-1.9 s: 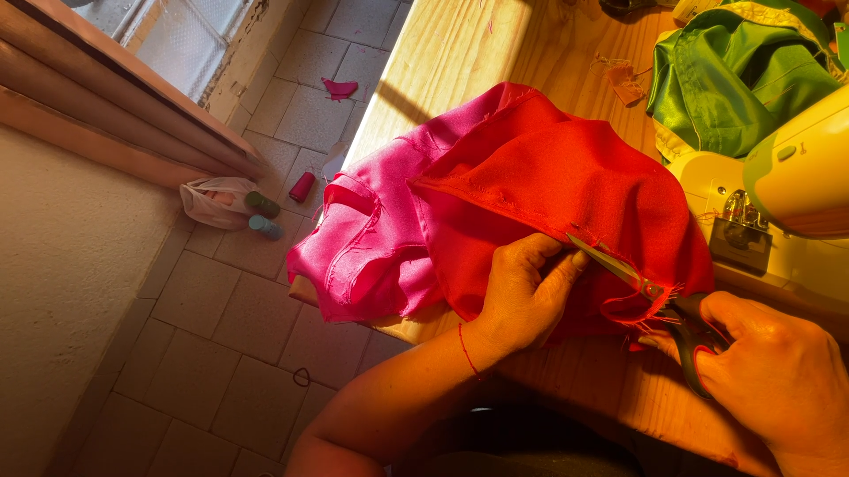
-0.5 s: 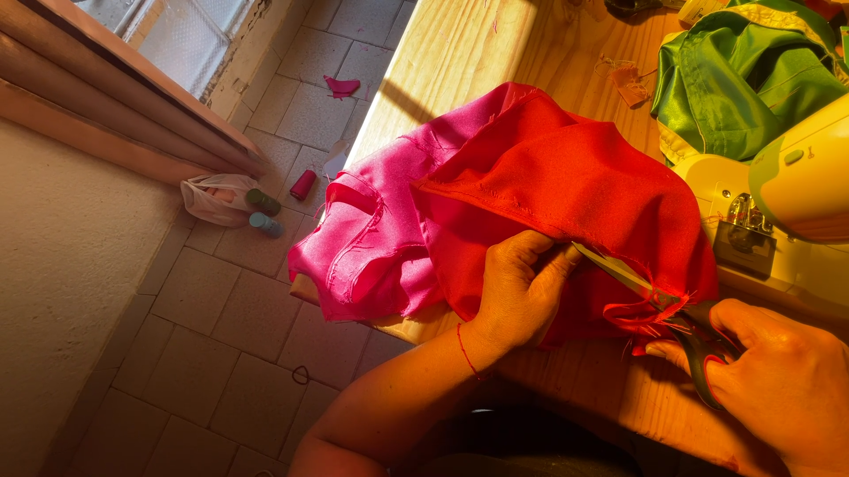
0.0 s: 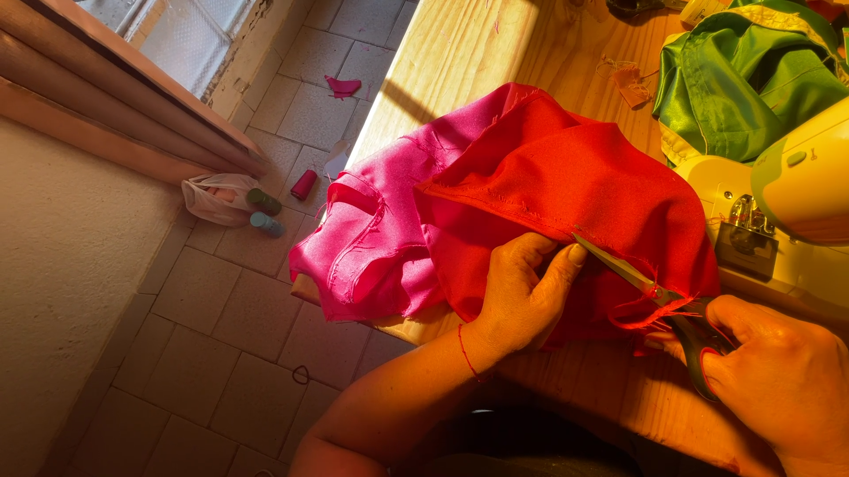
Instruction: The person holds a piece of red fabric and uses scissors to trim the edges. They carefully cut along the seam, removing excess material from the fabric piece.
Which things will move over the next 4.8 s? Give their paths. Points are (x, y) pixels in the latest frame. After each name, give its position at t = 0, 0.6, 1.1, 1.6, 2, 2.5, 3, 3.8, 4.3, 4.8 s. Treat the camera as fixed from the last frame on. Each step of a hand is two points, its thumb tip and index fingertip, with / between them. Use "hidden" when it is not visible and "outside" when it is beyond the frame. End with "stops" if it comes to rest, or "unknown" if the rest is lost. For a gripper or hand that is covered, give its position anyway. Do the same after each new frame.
left hand: (581, 245)/(582, 253) (573, 246)/(574, 266) (571, 239)/(551, 274) (576, 244)/(582, 258) (568, 239)/(571, 256) (570, 241)/(578, 250) (574, 248)/(589, 246) (570, 244)/(584, 242) (574, 249)/(587, 239) (563, 238)/(579, 236)
right hand: (658, 339)/(719, 344) (659, 341)/(719, 339) (672, 331)/(719, 343) (663, 337)/(714, 336) (666, 336)/(719, 352) (672, 334)/(720, 337) (666, 333)/(718, 338) (668, 330)/(726, 341) (669, 328)/(720, 337) (689, 327)/(722, 338)

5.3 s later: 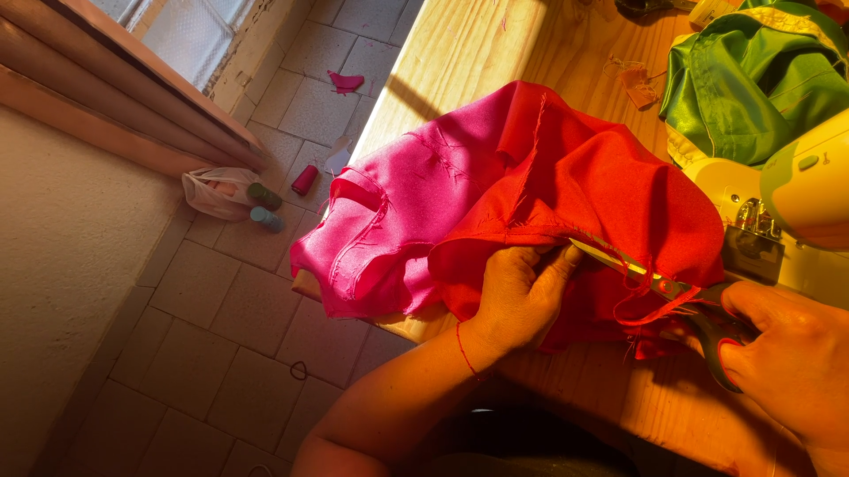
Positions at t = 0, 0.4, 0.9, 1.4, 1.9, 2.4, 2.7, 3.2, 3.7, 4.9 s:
left hand: (577, 249)/(583, 245) (582, 254)/(590, 242) (570, 236)/(583, 243) (577, 245)/(583, 227) (580, 249)/(588, 243) (565, 250)/(573, 254) (566, 251)/(580, 247) (574, 256)/(588, 261) (566, 245)/(579, 254) (579, 263)/(590, 256)
right hand: (683, 322)/(738, 345) (685, 320)/(730, 335) (710, 321)/(740, 337) (689, 319)/(723, 328) (702, 320)/(713, 324) (708, 326)/(728, 345) (693, 322)/(724, 339) (712, 327)/(731, 345) (719, 327)/(733, 340) (719, 324)/(741, 337)

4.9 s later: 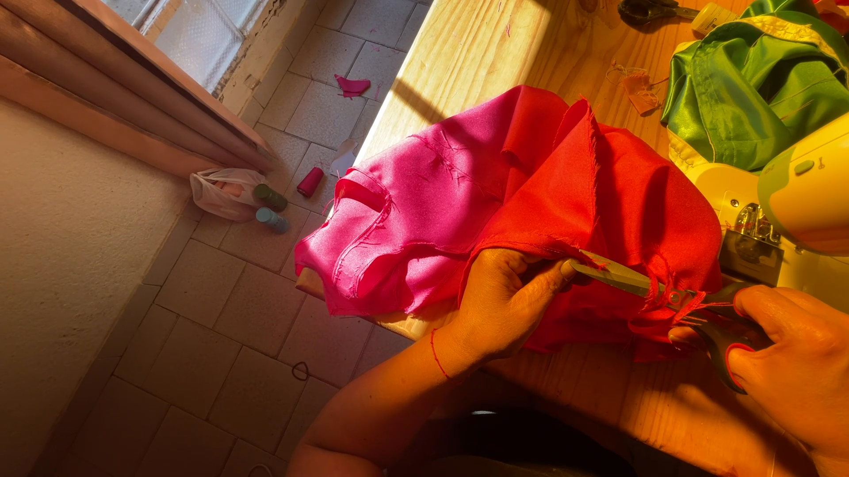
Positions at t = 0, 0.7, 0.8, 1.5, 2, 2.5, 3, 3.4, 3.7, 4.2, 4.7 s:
large black-handled scissors: (682, 299) (679, 301) (683, 304) (680, 305) (679, 309) (678, 309) (677, 310) (692, 312) (696, 313) (677, 308) (682, 317)
left hand: (577, 264)/(589, 257) (588, 278)/(603, 278) (573, 270)/(585, 281) (576, 273)/(588, 284) (583, 281)/(602, 279) (589, 281)/(602, 269) (581, 293)/(579, 298) (560, 267)/(574, 265) (581, 269)/(588, 235) (588, 279)/(592, 254) (590, 282)/(597, 266)
right hand: (718, 327)/(740, 340) (734, 339)/(739, 346) (736, 339)/(749, 354) (699, 331)/(745, 352) (681, 334)/(711, 347) (684, 335)/(706, 347) (733, 346)/(748, 357) (748, 360)/(750, 361) (726, 343)/(745, 358) (689, 332)/(724, 347) (720, 343)/(747, 368)

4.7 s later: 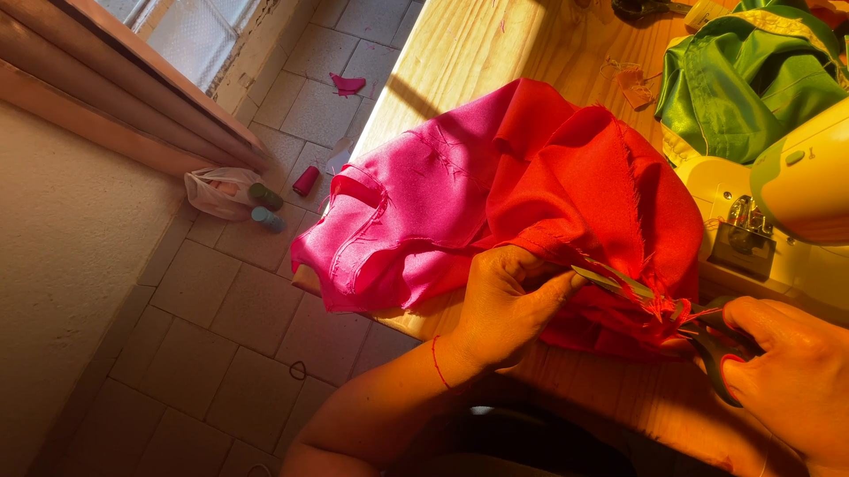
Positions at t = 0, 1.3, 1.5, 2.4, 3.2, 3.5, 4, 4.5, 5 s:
large black-handled scissors: (677, 309) (690, 308) (695, 310) (678, 314) stops
left hand: (585, 274)/(592, 258) (578, 292)/(570, 279) (553, 289)/(532, 286) (583, 281)/(585, 289) (587, 290)/(599, 284) (576, 285)/(584, 291) (584, 289)/(593, 293) (577, 286)/(594, 286) (563, 276)/(559, 300)
right hand: (714, 334)/(741, 357) (730, 339)/(731, 354) (716, 335)/(727, 344) (721, 344)/(725, 353) (724, 347)/(739, 362) (707, 339)/(739, 361) (727, 354)/(735, 354) (714, 331)/(737, 352) (737, 358)/(732, 349)

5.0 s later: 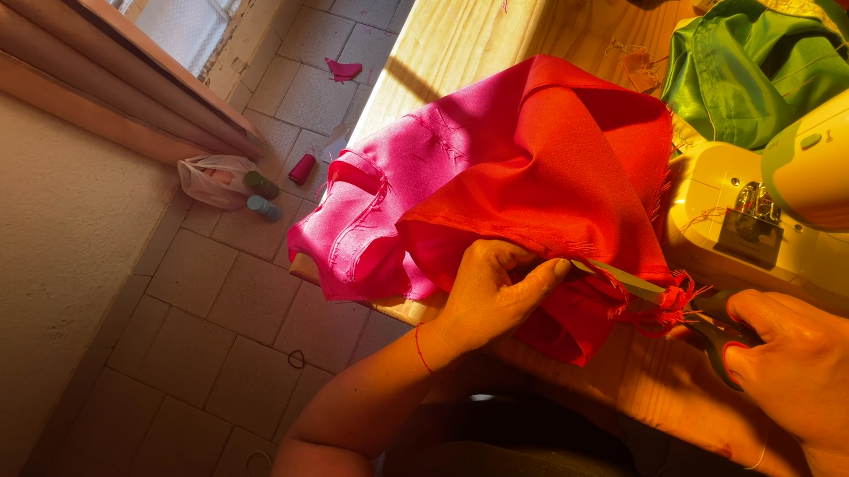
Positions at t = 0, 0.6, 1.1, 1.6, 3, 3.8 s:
left hand: (568, 263)/(563, 287) (571, 266)/(584, 272) (582, 275)/(598, 273) (582, 272)/(596, 265) (574, 273)/(591, 265) (586, 278)/(601, 274)
right hand: (740, 346)/(734, 337) (735, 340)/(737, 343) (695, 316)/(728, 335) (708, 320)/(722, 329) (702, 322)/(730, 333) (682, 322)/(702, 316)

